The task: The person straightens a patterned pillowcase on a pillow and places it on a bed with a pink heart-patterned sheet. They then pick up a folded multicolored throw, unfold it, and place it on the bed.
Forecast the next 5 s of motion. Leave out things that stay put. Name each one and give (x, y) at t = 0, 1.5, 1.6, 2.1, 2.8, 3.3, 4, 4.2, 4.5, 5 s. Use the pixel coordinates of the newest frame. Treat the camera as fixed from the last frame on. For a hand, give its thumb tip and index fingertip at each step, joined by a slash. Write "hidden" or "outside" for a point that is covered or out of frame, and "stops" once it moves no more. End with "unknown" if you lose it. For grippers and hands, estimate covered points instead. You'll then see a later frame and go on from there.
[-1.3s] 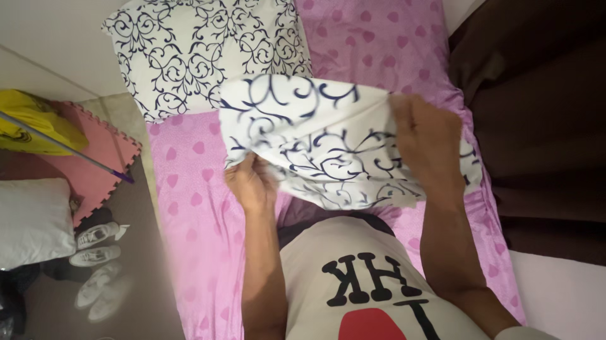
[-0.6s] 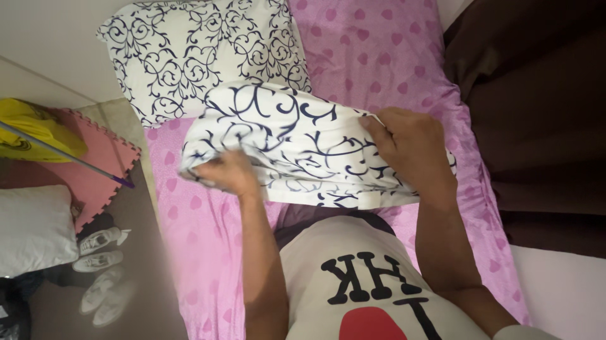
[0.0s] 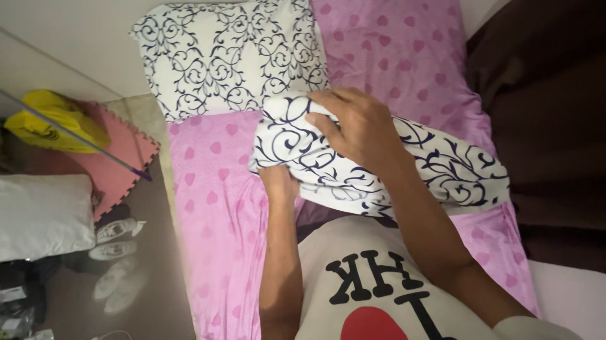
white pillow with dark scroll pattern: (365, 165) (362, 176) (361, 173) (370, 159) (342, 116) (340, 106) (336, 114) stops
left hand: (272, 140)/(274, 133) (257, 170)/(247, 165) (243, 171)/(241, 174) (349, 150)/(334, 130) (407, 138)/(414, 118) (403, 162)/(402, 134) (408, 171)/(411, 165) (411, 168)/(420, 159) (411, 159)/(421, 152) (421, 186)/(417, 184)
right hand: (309, 116)/(312, 96) (340, 118)/(326, 99) (341, 119)/(329, 97) (383, 170)/(392, 127) (457, 171)/(469, 121) (457, 140)/(455, 121) (474, 131)/(475, 130) (474, 133)/(470, 133) (467, 138)/(466, 131) (475, 127)/(471, 121)

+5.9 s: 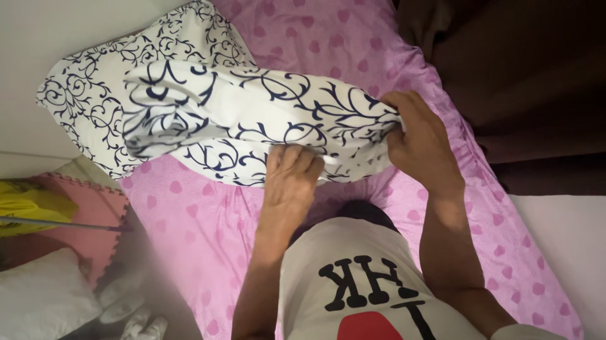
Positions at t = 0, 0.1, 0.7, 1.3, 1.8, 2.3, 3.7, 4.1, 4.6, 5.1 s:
white pillow with dark scroll pattern: (260, 123) (260, 127) (264, 125) (282, 153) (274, 154) (298, 161) (339, 157) (341, 159) (357, 143) (311, 133)
left hand: (315, 174)/(321, 160) (313, 174)/(322, 158) (293, 156)/(278, 144) (266, 147)/(263, 137) (149, 146)/(148, 151) (192, 144)/(188, 136) (358, 198)/(337, 157) (265, 169)/(270, 156) (239, 186)/(252, 174) (243, 187)/(244, 181)
right hand: (394, 127)/(382, 98) (392, 133)/(382, 98) (379, 137)/(370, 117) (298, 165)/(301, 127) (329, 153)/(327, 133) (349, 148)/(345, 132) (360, 163)/(358, 151) (357, 186)/(353, 167) (445, 160)/(443, 141) (377, 125)/(382, 107)

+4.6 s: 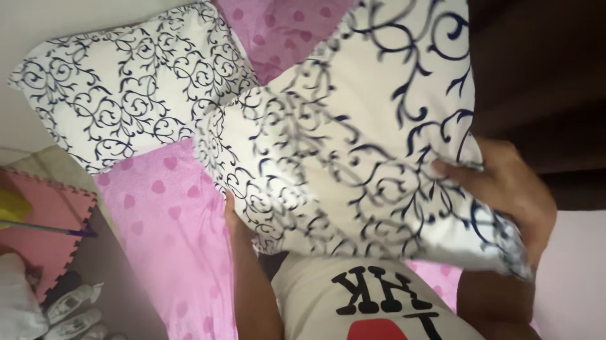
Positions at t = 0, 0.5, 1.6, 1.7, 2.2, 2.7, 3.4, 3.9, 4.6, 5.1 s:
white pillow with dark scroll pattern: (355, 151) (306, 141) (315, 164) (313, 166) (328, 167) (324, 166) (317, 161) (318, 161) (313, 157) (314, 151)
left hand: (229, 189)/(243, 179) (233, 191)/(233, 186) (303, 234)/(303, 230) (282, 232)/(278, 226) (241, 194)/(240, 194) (226, 159)/(225, 161) (207, 181)/(205, 182) (260, 209)/(251, 211) (272, 207)/(260, 204) (280, 187)/(250, 182)
right hand: (443, 168)/(441, 150) (371, 137)/(376, 121) (328, 204)/(323, 199) (326, 204)/(326, 196) (342, 205)/(353, 196) (342, 202)/(335, 201) (342, 194)/(339, 194) (341, 191)/(340, 188) (355, 167)/(351, 164) (354, 155)/(349, 152)

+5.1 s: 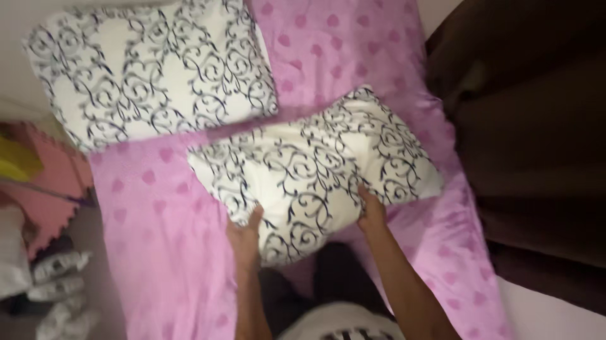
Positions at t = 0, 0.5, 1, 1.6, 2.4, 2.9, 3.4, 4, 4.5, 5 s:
white pillow with dark scroll pattern: (314, 172) (330, 154) (324, 113) (293, 62) outside outside (320, 5) stops
left hand: (262, 208)/(232, 195) (278, 188)/(260, 174) (261, 137)/(245, 123) (215, 74)/(223, 81) (244, 44)/(255, 69) (244, 20)/(252, 38) (278, 70)/(264, 68) (178, 114)/(177, 124) (162, 121)/(172, 125) (165, 125)/(168, 129)
right hand: (360, 182)/(357, 178) (381, 166)/(374, 161) (379, 143)/(376, 138) (370, 111)/(373, 109) (381, 32)/(383, 31) outside (329, 60)/(316, 67) (270, 91)/(274, 91) (257, 96)/(261, 95) (263, 98)/(275, 92)

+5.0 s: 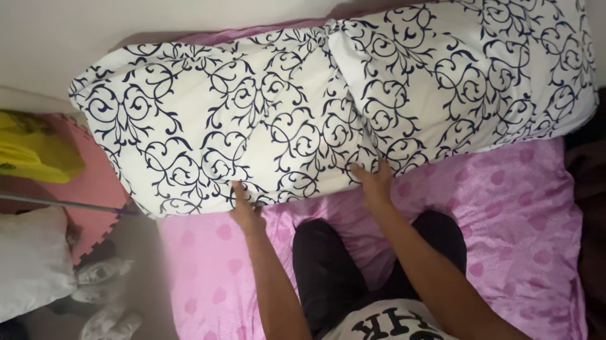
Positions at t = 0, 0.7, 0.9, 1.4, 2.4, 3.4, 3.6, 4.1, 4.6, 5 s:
white pillow with dark scroll pattern: (464, 80) (464, 80) (464, 80) (480, 71) (463, 88) (465, 85) (469, 88) (467, 93) stops
left hand: (233, 183)/(233, 182) (352, 147)/(340, 134) (376, 111)/(343, 97) (379, 70)/(363, 57) (391, 128)/(349, 117) (399, 59)/(345, 37) (411, 64)/(359, 39) (393, 141)/(376, 117) (337, 183)/(308, 163) (318, 188)/(305, 157)
right hand: (351, 166)/(362, 155) (411, 159)/(420, 157) (438, 158)/(444, 160) (456, 125)/(456, 118) (446, 156)/(473, 140) (388, 169)/(405, 130) (389, 167)/(404, 131) (389, 162)/(406, 127) (393, 182)/(397, 152) (392, 166)/(395, 138)

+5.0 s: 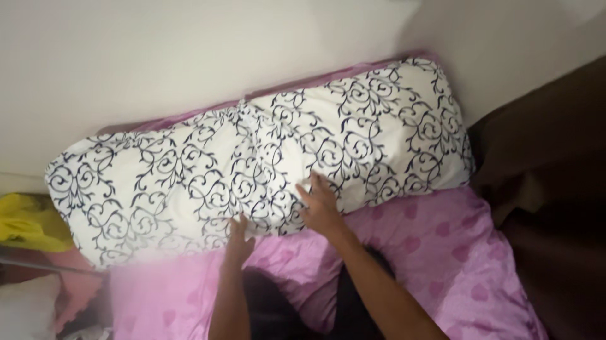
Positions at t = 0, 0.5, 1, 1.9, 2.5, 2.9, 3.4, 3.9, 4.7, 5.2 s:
left hand: (257, 237)/(241, 209) (261, 215)/(246, 199) (188, 251)/(171, 232) (189, 252)/(186, 237) (196, 299)/(194, 300) (206, 278)/(204, 270) (225, 275)/(228, 265) (168, 305)/(165, 296) outside outside
right hand: (298, 209)/(294, 184) (273, 205)/(286, 172) (235, 233)/(254, 193) (188, 241)/(189, 202) (194, 254)/(177, 227) (199, 261)/(186, 234) (220, 247)/(212, 223) (172, 264)/(165, 242) (59, 335)/(66, 318) outside

